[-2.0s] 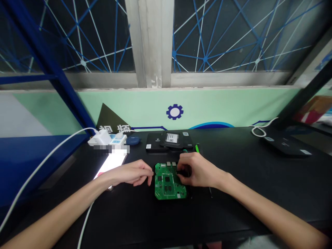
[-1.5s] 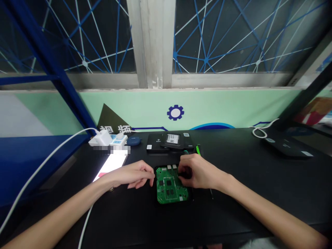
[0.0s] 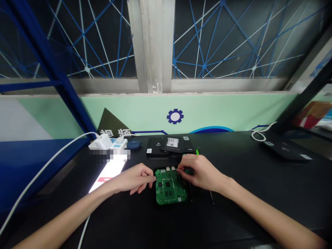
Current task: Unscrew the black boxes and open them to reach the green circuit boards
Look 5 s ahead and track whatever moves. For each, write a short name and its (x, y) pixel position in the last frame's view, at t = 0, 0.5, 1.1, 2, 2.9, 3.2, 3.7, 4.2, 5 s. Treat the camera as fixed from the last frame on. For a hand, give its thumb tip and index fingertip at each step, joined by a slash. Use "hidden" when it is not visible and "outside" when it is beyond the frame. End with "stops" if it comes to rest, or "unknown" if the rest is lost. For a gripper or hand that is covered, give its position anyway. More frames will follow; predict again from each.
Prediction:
black box with green circuit board: (171, 186) (171, 186) (171, 186) (171, 186) (168, 185) (168, 185) (167, 185) (167, 190) (165, 191)
black box cover with white label: (173, 144) (173, 144) (173, 144) (173, 144) (171, 144) (171, 144) (172, 152) (168, 181) (166, 178)
left hand: (159, 178)/(150, 190) (159, 178)/(149, 190) (159, 178)/(149, 189) (159, 177)/(149, 190) (154, 176)/(147, 189) (152, 176)/(146, 190) (148, 180)/(145, 190) (150, 180)/(146, 190) (146, 180)/(146, 188)
right hand: (182, 170)/(181, 174) (182, 169)/(180, 172) (182, 170)/(180, 172) (181, 170)/(180, 173) (171, 154)/(171, 136) (172, 154)/(169, 136) (177, 165)/(175, 144) (177, 203)/(177, 174) (174, 201)/(178, 174)

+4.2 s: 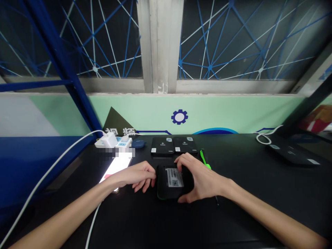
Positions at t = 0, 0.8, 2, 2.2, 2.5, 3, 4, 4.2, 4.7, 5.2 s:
black box with green circuit board: (172, 190) (170, 190) (172, 188) (172, 187) (173, 187) (172, 187) (173, 185) (172, 185) (172, 184) (172, 181)
left hand: (155, 178)/(152, 189) (152, 178)/(152, 186) (164, 181)/(152, 185) (165, 181)/(152, 185) (165, 181)/(152, 184) (165, 184)/(151, 184) (164, 182)/(150, 180) (164, 182)/(151, 180) (164, 183)/(162, 162) (165, 184)/(161, 163)
right hand: (182, 202)/(183, 174) (180, 200)/(183, 174) (180, 202)/(171, 167) (180, 201)/(170, 166) (179, 201)/(170, 166) (179, 202)/(171, 166) (181, 201)/(171, 170) (182, 200)/(171, 169) (183, 198)/(174, 162) (185, 196)/(176, 159)

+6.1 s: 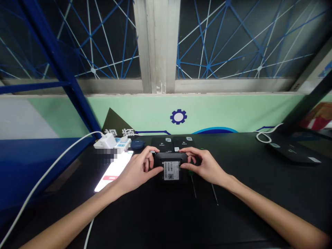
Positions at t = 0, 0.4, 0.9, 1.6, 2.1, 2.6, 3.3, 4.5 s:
black box with green circuit board: (171, 167) (172, 166) (170, 169) (170, 175) (170, 174) (169, 175) (169, 175) (159, 142)
left hand: (162, 168)/(159, 154) (158, 157)/(160, 163) (164, 183)/(164, 162) (165, 190)/(156, 172) (165, 184)/(163, 162) (165, 180)/(167, 160) (152, 161)/(152, 164) (154, 175)/(147, 182)
right hand: (181, 166)/(179, 153) (183, 167)/(181, 157) (185, 180)/(179, 168) (189, 161)/(185, 159) (192, 164)/(189, 165) (189, 163)/(190, 164) (175, 203)/(169, 162) (160, 154)/(158, 136)

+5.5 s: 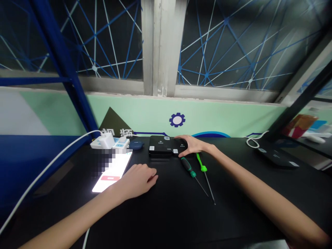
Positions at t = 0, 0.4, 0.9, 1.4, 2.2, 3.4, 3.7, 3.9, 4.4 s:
black box with logo and stickers: (182, 146) (185, 148) (179, 172) (174, 175) (171, 177) (173, 173) (174, 172) (174, 167) (171, 177)
left hand: (156, 175)/(147, 184) (157, 175)/(147, 183) (167, 166)/(160, 174) (166, 172)/(154, 172) (162, 175)/(159, 164) (159, 162)/(160, 158) (158, 154)/(161, 161) (159, 154)/(166, 161) (164, 169)/(168, 166)
right hand: (180, 157)/(174, 137) (184, 162)/(178, 136) (179, 197)/(168, 154) (176, 179)/(171, 152) (176, 177)/(173, 161) (182, 188)/(173, 155) (179, 175)/(175, 156) (181, 167)/(178, 156) (184, 187)/(175, 178)

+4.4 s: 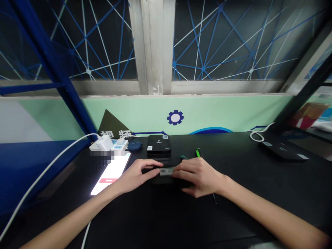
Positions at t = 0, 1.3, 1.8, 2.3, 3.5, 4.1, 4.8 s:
lime green and black screwdriver: (199, 154) (199, 154) (204, 166) (199, 138) (183, 145) stops
right hand: (181, 187)/(172, 178) (194, 152)/(202, 158) (203, 165)/(203, 164) (196, 137)/(200, 132) (182, 143)/(180, 142) (174, 157)/(174, 157) (174, 159)/(179, 159)

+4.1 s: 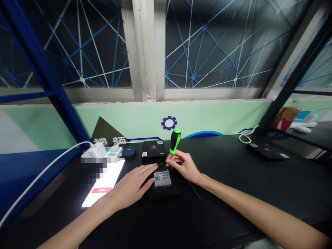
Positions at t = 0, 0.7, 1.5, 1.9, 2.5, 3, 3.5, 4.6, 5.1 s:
right hand: (168, 161)/(168, 162) (168, 163)/(173, 163) (168, 162)/(173, 161) (167, 161)/(166, 164) (170, 159)/(166, 161) (170, 159)/(168, 161) (170, 158)/(169, 160) (170, 155)/(166, 157) (170, 154)/(166, 156)

